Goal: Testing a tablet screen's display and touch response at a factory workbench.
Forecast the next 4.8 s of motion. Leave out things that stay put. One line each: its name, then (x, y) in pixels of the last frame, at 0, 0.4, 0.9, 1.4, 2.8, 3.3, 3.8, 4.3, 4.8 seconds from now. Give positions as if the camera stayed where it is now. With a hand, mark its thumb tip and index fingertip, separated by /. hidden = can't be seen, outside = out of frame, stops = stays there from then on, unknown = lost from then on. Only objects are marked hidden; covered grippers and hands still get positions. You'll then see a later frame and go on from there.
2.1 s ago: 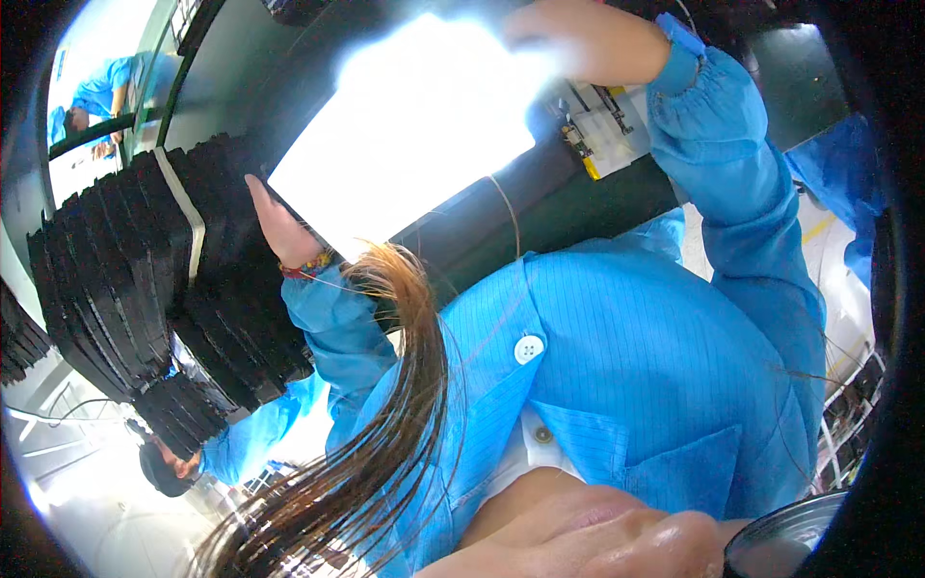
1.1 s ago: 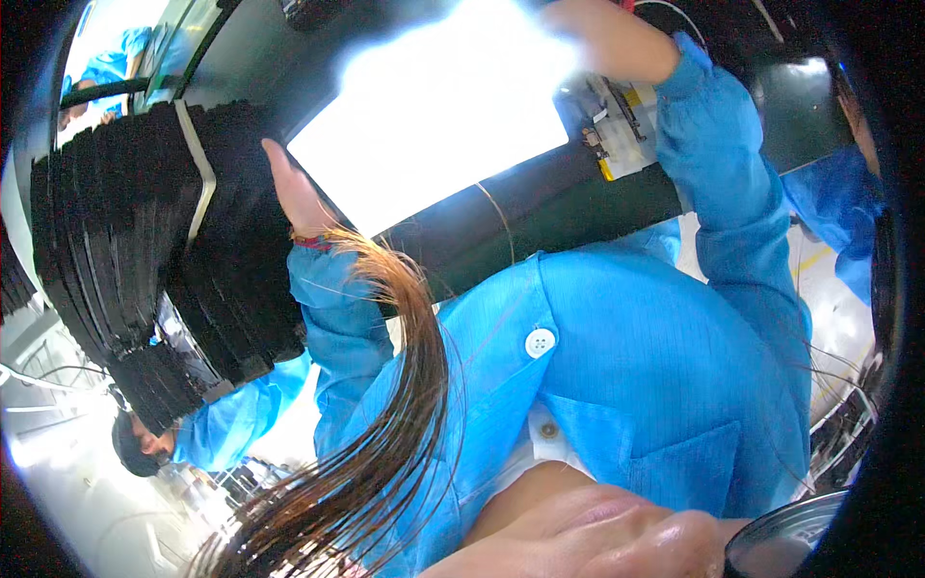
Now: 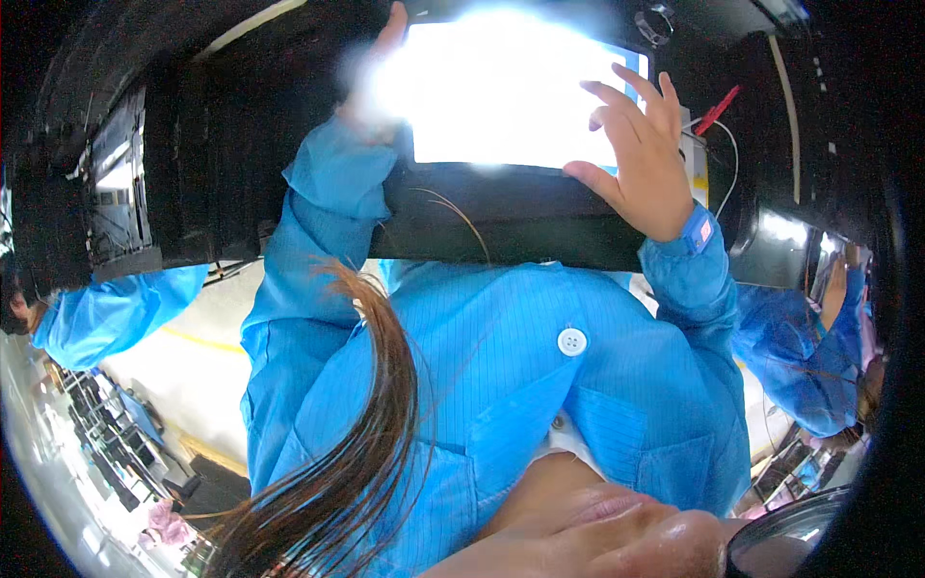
tablet screen assembly: (523, 94) (527, 95) (525, 95) (526, 98) (523, 106) (529, 102) (473, 103) (470, 118) (486, 92)
left hand: (399, 15)/(450, 27) (413, 1)/(485, 12) (413, 1)/(486, 19) (412, 2)/(479, 21) (395, 14)/(446, 32) (407, 7)/(464, 33) (381, 26)/(386, 38) (367, 37)/(389, 45) (367, 29)/(421, 31)
right hand: (567, 166)/(601, 129) (512, 173)/(544, 148) (547, 167)/(571, 163) (628, 102)/(651, 106) (674, 110)/(671, 93) (654, 134)/(648, 115) (623, 135)/(626, 121) (622, 133)/(625, 120) (618, 125)/(622, 109)

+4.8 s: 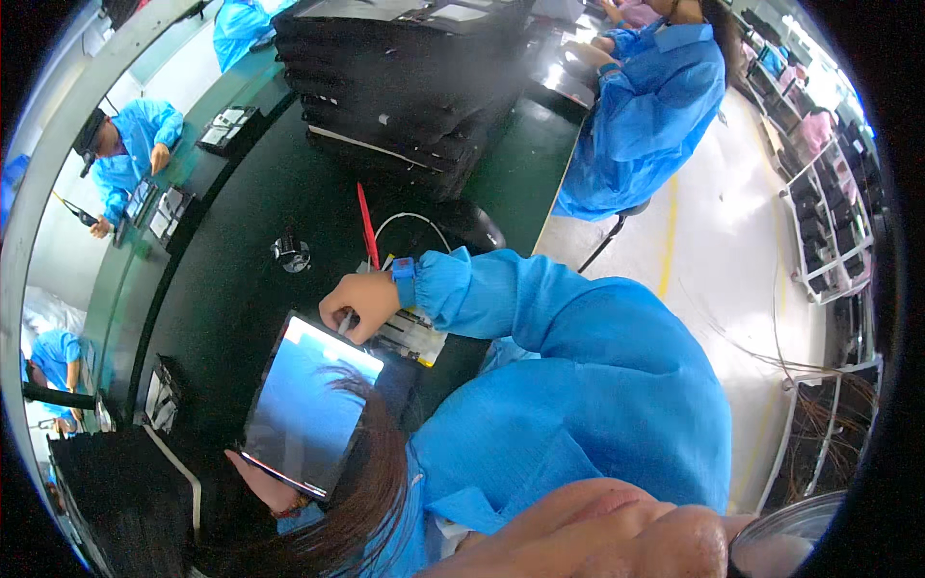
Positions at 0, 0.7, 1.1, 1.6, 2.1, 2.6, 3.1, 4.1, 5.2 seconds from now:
white charging cable: (408, 215) (387, 236) (357, 263) (354, 263) (350, 263) (349, 260) (347, 264) (355, 255) (341, 266)
right hand: (352, 339)/(341, 329) (358, 335)/(340, 320) (358, 329)/(344, 320) (359, 327)/(346, 316) (360, 332)/(347, 320) (360, 333)/(347, 322) (361, 332)/(348, 321) (340, 311)/(327, 299) (352, 297)/(352, 286)

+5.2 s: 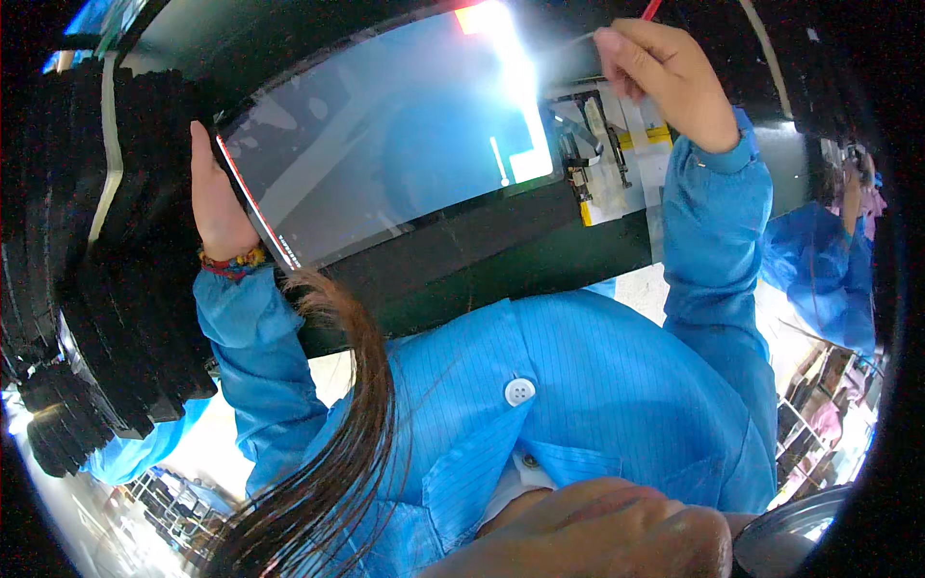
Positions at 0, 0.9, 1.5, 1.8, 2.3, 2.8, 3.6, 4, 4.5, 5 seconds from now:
tablet screen assembly: (387, 133) (381, 143) (370, 147) (371, 144) (367, 140) (372, 140) (366, 143) (365, 141) (323, 147) (321, 320)
white charging cable: (636, 29) (674, 40) (571, 3) stops
left hand: (195, 137)/(257, 116) (192, 146)/(248, 126) (185, 153)/(243, 135) (181, 147)/(239, 125) (194, 152)/(241, 131) (189, 142)/(248, 124) (192, 134)/(250, 116) (195, 127)/(251, 107) (145, 165)/(189, 130) (314, 365)/(313, 311)
right hand: (589, 65)/(592, 55) (586, 105)/(583, 86) (604, 253)/(566, 226) (607, 99)/(593, 85) (597, 76)/(591, 73) (597, 74)/(591, 68) (565, 134)/(582, 102) (553, 126)/(560, 94) (551, 105)/(569, 64) (594, 67)/(519, 50)

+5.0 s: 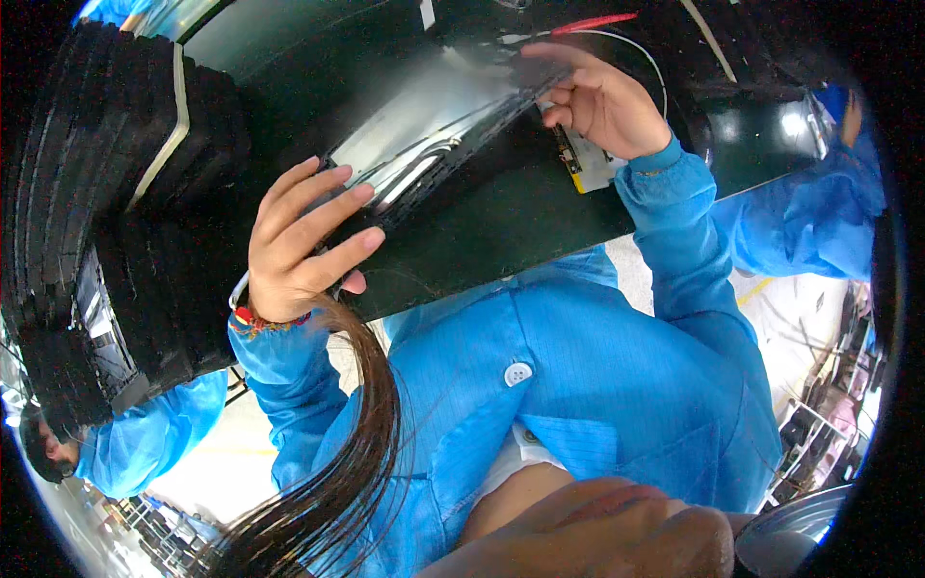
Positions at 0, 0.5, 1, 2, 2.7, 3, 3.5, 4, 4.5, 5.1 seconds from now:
tablet screen assembly: (441, 133) (425, 140) (393, 86) (333, 1) outside stops
tablet screen assembly: (104, 325) (104, 325) (104, 325) (104, 325) (104, 325) (104, 325) (104, 325) (104, 325) (106, 337) (143, 416)
red pen: (593, 23) (602, 22) outside outside (585, 15) stops
left hand: (369, 286)/(379, 226) (310, 233)/(336, 180) (415, 146)/(431, 101) (367, 33)/(376, 2) (372, 31)/(358, 14) (369, 32)/(358, 14) (402, 54)/(389, 32) (193, 333)/(157, 322) (149, 386)/(111, 354) (231, 453)/(213, 465)
right hand: (582, 62)/(531, 54) (589, 42)/(577, 21) outside outside outside outside outside (422, 83)/(364, 65) (255, 263)/(244, 262) (153, 405)/(138, 368)

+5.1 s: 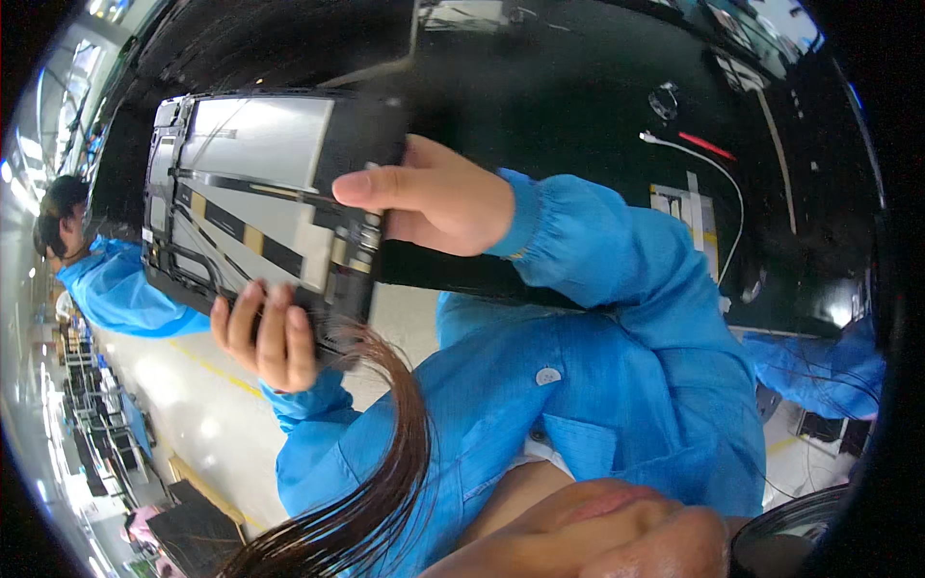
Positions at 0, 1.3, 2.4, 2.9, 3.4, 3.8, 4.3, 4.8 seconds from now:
tablet screen assembly: (267, 217) (571, 188) (571, 209) (563, 204) (548, 163) (550, 180) (565, 183) (559, 175)
black ribbon cable with gold patches: (243, 234) (581, 200) (606, 209) (614, 217) (753, 174) (699, 145) (692, 148) (667, 163)
left hand: (306, 307)/(293, 300) (476, 129)/(478, 133) (529, 210)/(546, 196) (536, 205)/(550, 194) (497, 181)/(492, 149) (488, 137)/(486, 135) (518, 143)/(507, 130) (624, 232)/(645, 212)
right hand: (339, 192)/(310, 175) (659, 142)/(643, 135) (653, 233)/(639, 184) (648, 231)/(628, 188) (751, 166)/(737, 153) (689, 137)/(687, 137) (685, 146)/(684, 146) (691, 168)/(686, 163)

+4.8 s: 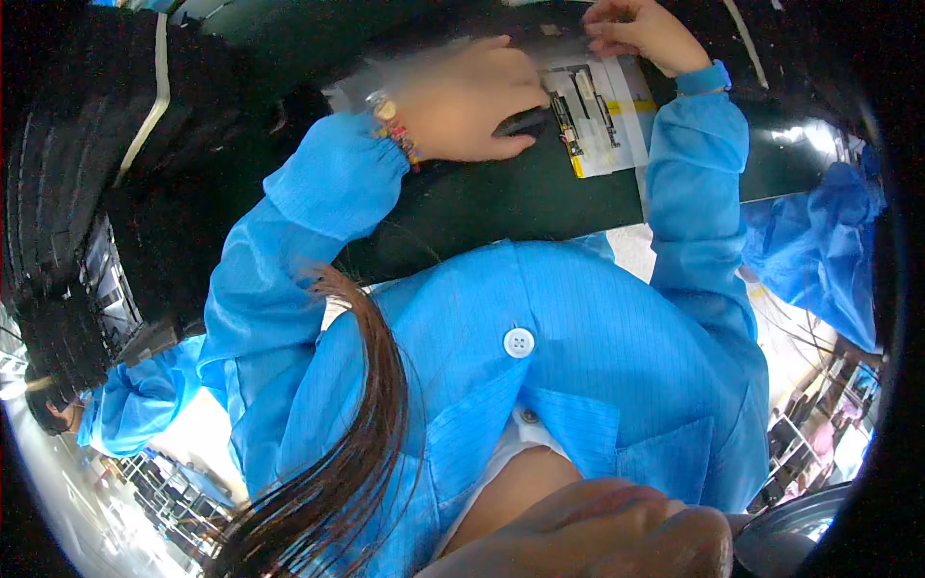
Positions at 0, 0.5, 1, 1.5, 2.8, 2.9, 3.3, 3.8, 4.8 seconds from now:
tablet screen assembly: (405, 104) (403, 111) (403, 111) (403, 111) (403, 111) (403, 111) (403, 111) (411, 148) (408, 137)
black ribbon cable with gold patches: (556, 29) (508, 66) (511, 66) (514, 66) (501, 68) (500, 69) (543, 71) (539, 77) (549, 66)
left hand: (520, 138)/(540, 105) (497, 165)/(516, 132) (526, 121)/(523, 107) (543, 131)/(533, 121) (541, 132)/(528, 124) (542, 132)/(528, 125) (545, 126)/(539, 98) (430, 111)/(394, 62) (535, 117)/(528, 99)
right hand: (593, 26)/(585, 22) (566, 111)/(561, 100) (569, 111)/(576, 98) (572, 87)/(573, 82) (574, 112)/(578, 98) (575, 112)/(581, 99) (577, 107)/(577, 93) (547, 81)/(554, 73) (568, 75)/(549, 64)

